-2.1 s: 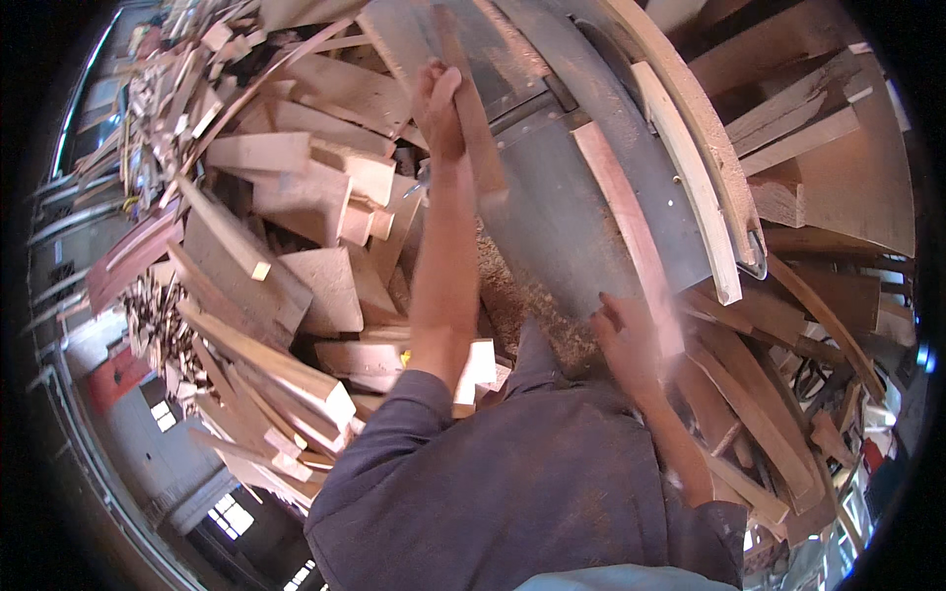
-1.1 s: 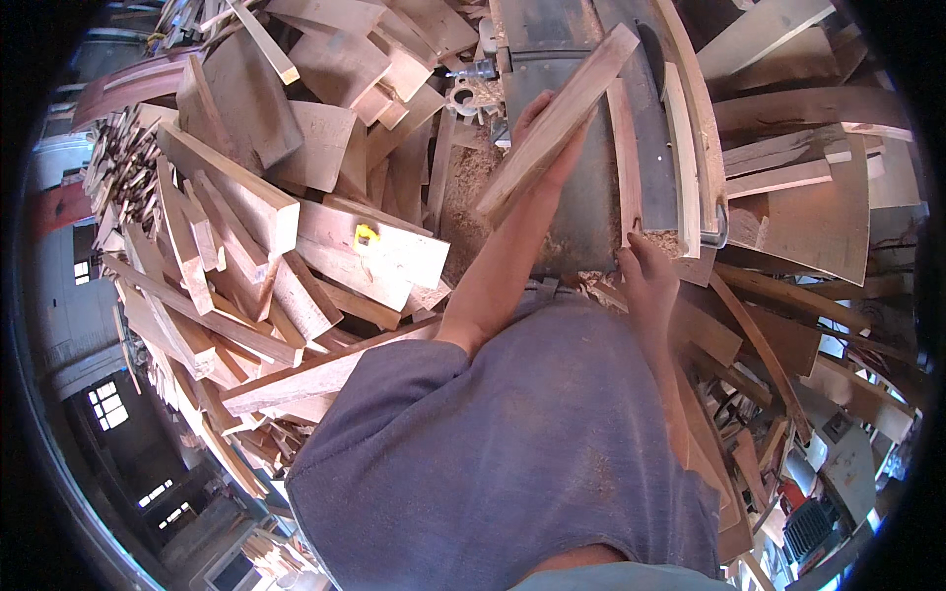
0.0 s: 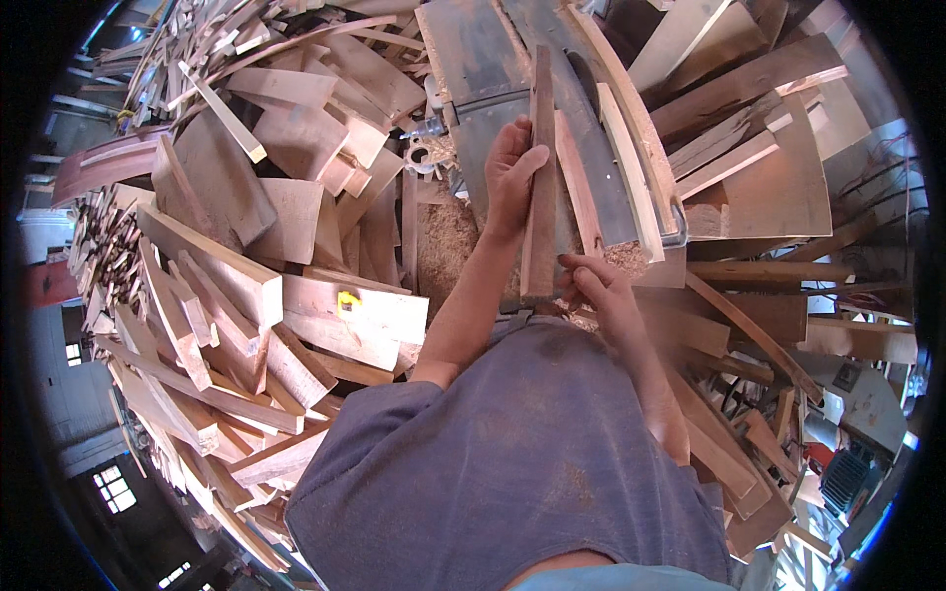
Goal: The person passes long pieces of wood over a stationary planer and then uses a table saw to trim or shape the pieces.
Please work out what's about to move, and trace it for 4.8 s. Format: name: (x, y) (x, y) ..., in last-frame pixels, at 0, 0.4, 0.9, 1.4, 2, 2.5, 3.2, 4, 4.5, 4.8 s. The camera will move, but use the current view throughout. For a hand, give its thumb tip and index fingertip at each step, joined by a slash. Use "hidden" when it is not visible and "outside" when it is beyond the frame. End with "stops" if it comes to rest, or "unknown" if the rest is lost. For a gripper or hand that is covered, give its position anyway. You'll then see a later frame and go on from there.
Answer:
short brown wooden plank with a knot: (541, 174) (561, 162) (534, 199) (511, 220) (561, 273) (573, 246) (681, 250) (793, 473) (791, 454) (791, 454)
short reddish wooden plank with a knot: (579, 185) (579, 185) (579, 185) (579, 185) (576, 203) (592, 216) (639, 224) (773, 470) (765, 463) (765, 463)
pale wooden strip: (633, 168) (633, 168) (630, 166) (638, 182) (640, 195) stops
left hand: (542, 149)/(537, 130) (559, 150)/(549, 123) (526, 164)/(527, 166) (505, 198)/(489, 192) (548, 241)/(530, 234) (554, 224)/(553, 221) (632, 253)/(630, 242) (652, 363)/(647, 350) (645, 372)/(646, 357) (634, 400)/(638, 388)
right hand: (576, 274)/(564, 264) (556, 278)/(548, 263) (621, 251)/(638, 240) (652, 260)/(672, 252) (594, 273)/(609, 263) (607, 295)/(621, 287) (607, 336)/(652, 318) (767, 444)/(753, 454) (621, 442)/(625, 449) (539, 474)/(542, 474)

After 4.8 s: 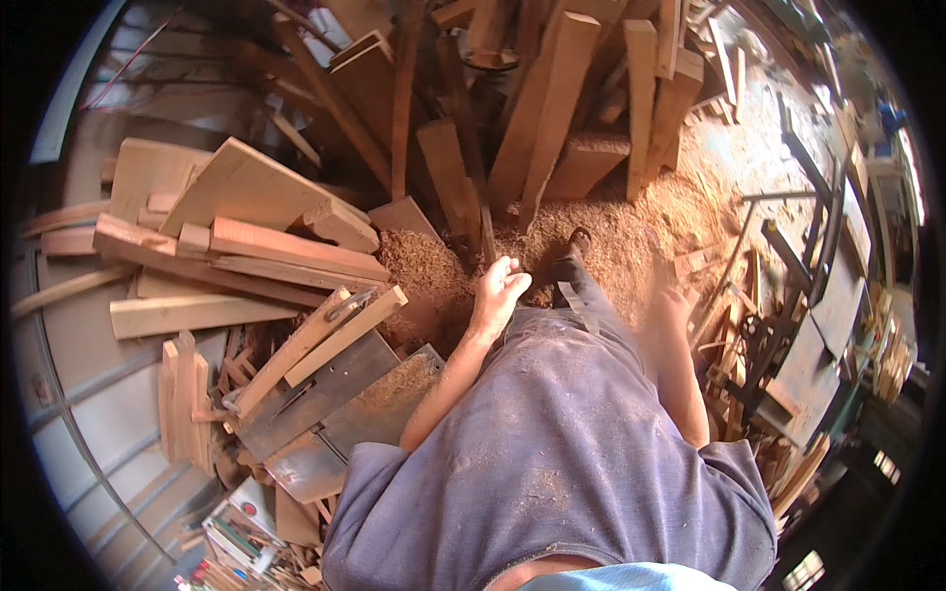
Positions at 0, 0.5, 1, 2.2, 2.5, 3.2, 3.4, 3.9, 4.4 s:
long dark weathered wooden plank: hidden hidden hidden hidden (862, 241) (856, 239) (859, 250) (857, 184) (735, 245)
left hand: (528, 277)/(518, 262) (551, 266)/(547, 256) (592, 241)/(585, 235) (613, 225)/(603, 219) (595, 209)/(589, 207) (666, 234)/(663, 231) (683, 221)/(680, 218) (769, 190)/(756, 176) (645, 230)/(654, 197)
right hand: (655, 294)/(656, 285) (717, 311)/(718, 308) (768, 376)/(764, 395) (779, 361)/(776, 371) (804, 316)/(802, 319) (837, 218)/(832, 243) (839, 227)/(833, 239) (842, 243)/(823, 232) (776, 237)/(737, 241)

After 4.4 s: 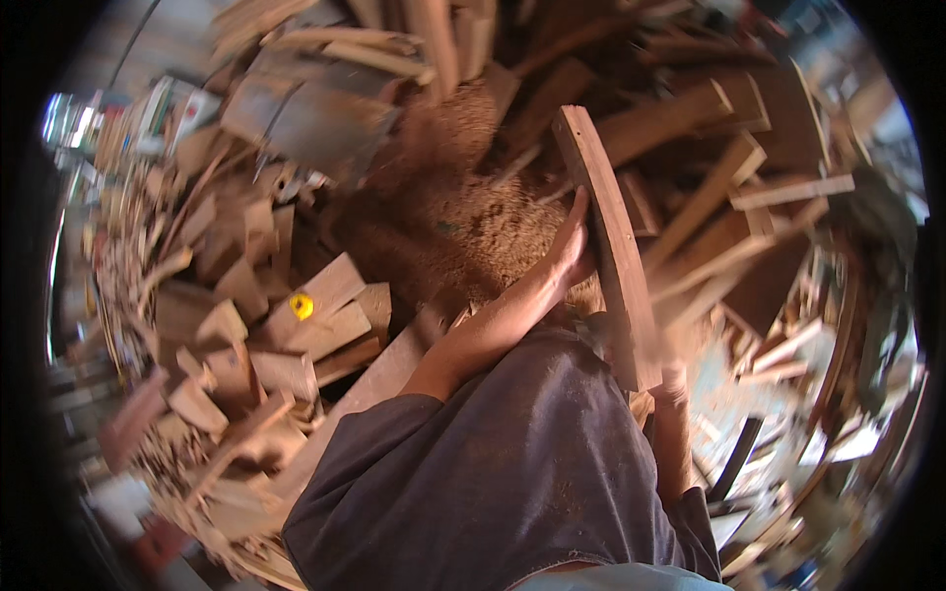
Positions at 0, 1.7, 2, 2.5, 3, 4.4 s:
long dark weathered wooden plank: (615, 244) (360, 94) (388, 77) (370, 59) (376, 57) (352, 38)
left hand: (577, 186)/(615, 196) (362, 107)/(374, 109) (395, 89)/(390, 92) (376, 77)/(375, 86) (380, 80)/(381, 82) (377, 81)/(370, 71)
right hand: (659, 357)/(627, 323) (462, 126)/(470, 121) (495, 101)/(475, 114) (461, 99)/(466, 115) (460, 104)/(468, 121) (423, 73)/(438, 85)

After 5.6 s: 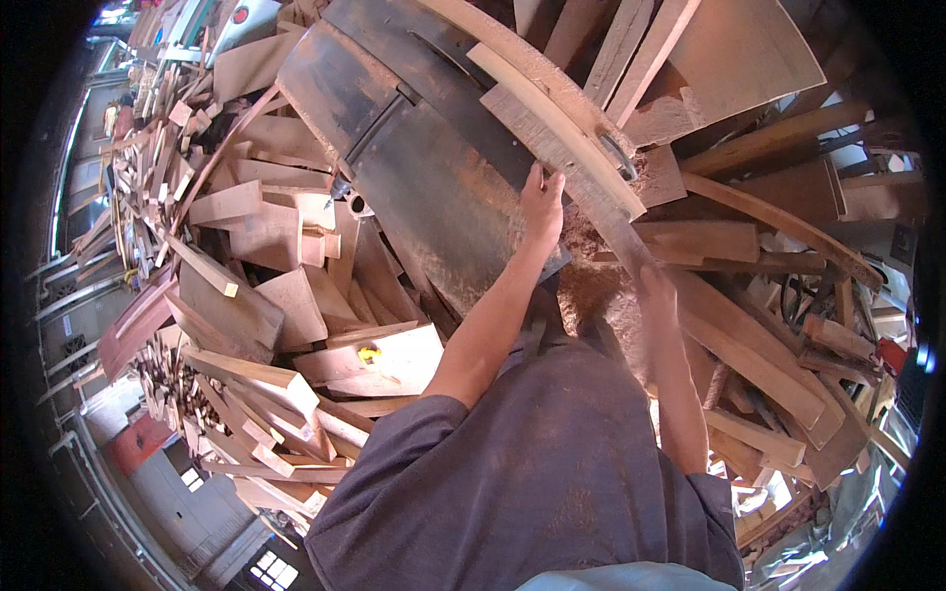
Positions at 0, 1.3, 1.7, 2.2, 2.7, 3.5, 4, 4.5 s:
long dark weathered wooden plank: (572, 177) (549, 161) (558, 160) (555, 155) (549, 147) (538, 137) (531, 132) (527, 126)
left hand: (561, 174)/(555, 166) (532, 156)/(529, 151) (539, 155)/(534, 148) (539, 153)/(530, 143) (531, 143)/(524, 133) (518, 133)/(511, 123) (512, 125)/(509, 121) (508, 119)/(498, 112)
right hand: (646, 266)/(639, 263) (624, 257)/(624, 274) (627, 256)/(628, 277) (627, 250)/(626, 271) (623, 240)/(623, 263) (612, 225)/(612, 247) (606, 218)/(606, 241) (601, 211)/(601, 233)

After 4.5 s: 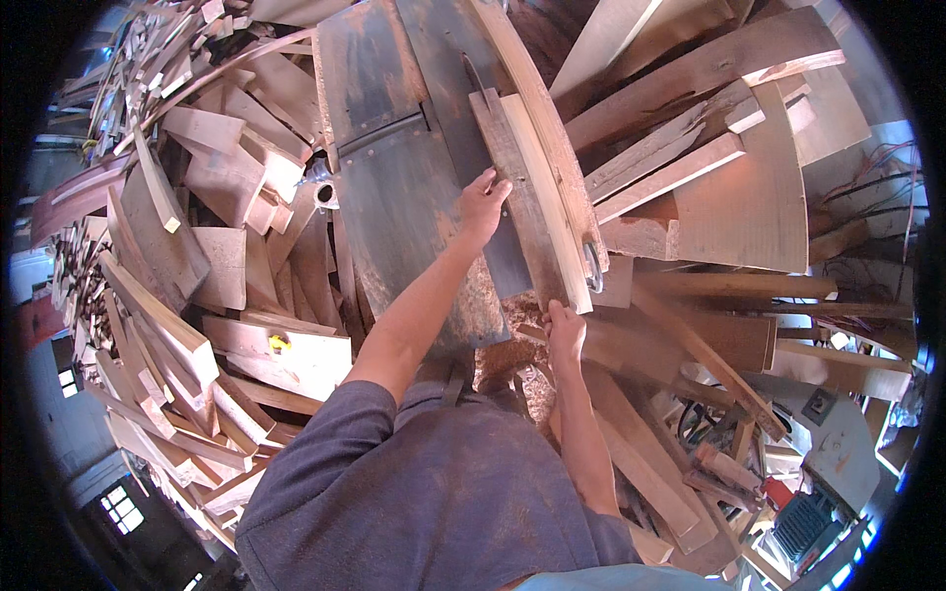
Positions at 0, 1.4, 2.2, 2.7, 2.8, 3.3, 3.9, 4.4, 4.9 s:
long dark weathered wooden plank: (523, 198) (519, 174) (513, 161) (509, 151) (512, 150) (509, 142) (502, 132) (500, 122) (495, 114)
left hand: (510, 184)/(503, 171) (504, 162)/(501, 151) (498, 147)/(499, 140) (493, 138)/(493, 134) (496, 144)/(495, 142) (510, 180)/(507, 177) (504, 166)/(503, 165) (503, 155)/(495, 163) (499, 145)/(491, 153)
right hand: (553, 302)/(544, 320) (549, 278)/(542, 297) (545, 262)/(539, 281) (542, 253)/(534, 273) (543, 250)/(535, 271) (539, 238)/(533, 258) (537, 224)/(531, 244) (533, 214)/(529, 233) (530, 205)/(525, 224)

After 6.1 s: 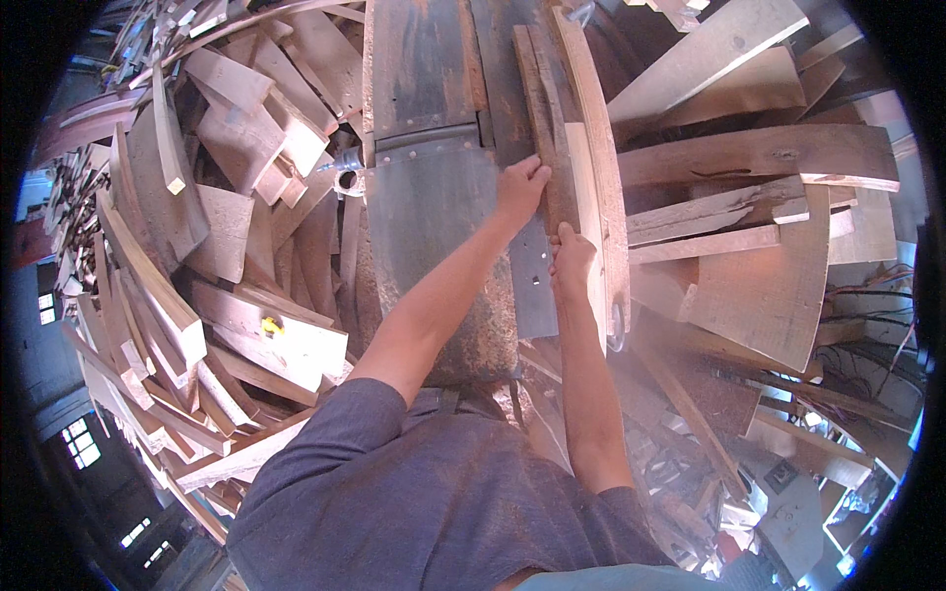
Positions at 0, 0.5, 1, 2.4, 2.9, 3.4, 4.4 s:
long dark weathered wooden plank: (551, 127) (550, 118) (549, 113) (549, 108) (546, 103) (544, 95) (543, 83)
left hand: (547, 170)/(541, 170) (552, 212)/(548, 210) (551, 203)/(546, 204) (551, 195)/(545, 195) (555, 200)/(553, 187) (554, 187)/(554, 174) (546, 169)/(547, 151)
right hand: (562, 224)/(553, 240) (560, 215)/(553, 230) (561, 208)/(552, 222) (584, 218)/(581, 203) (581, 204)/(580, 194) (579, 193)/(579, 183) (575, 173)/(576, 165)

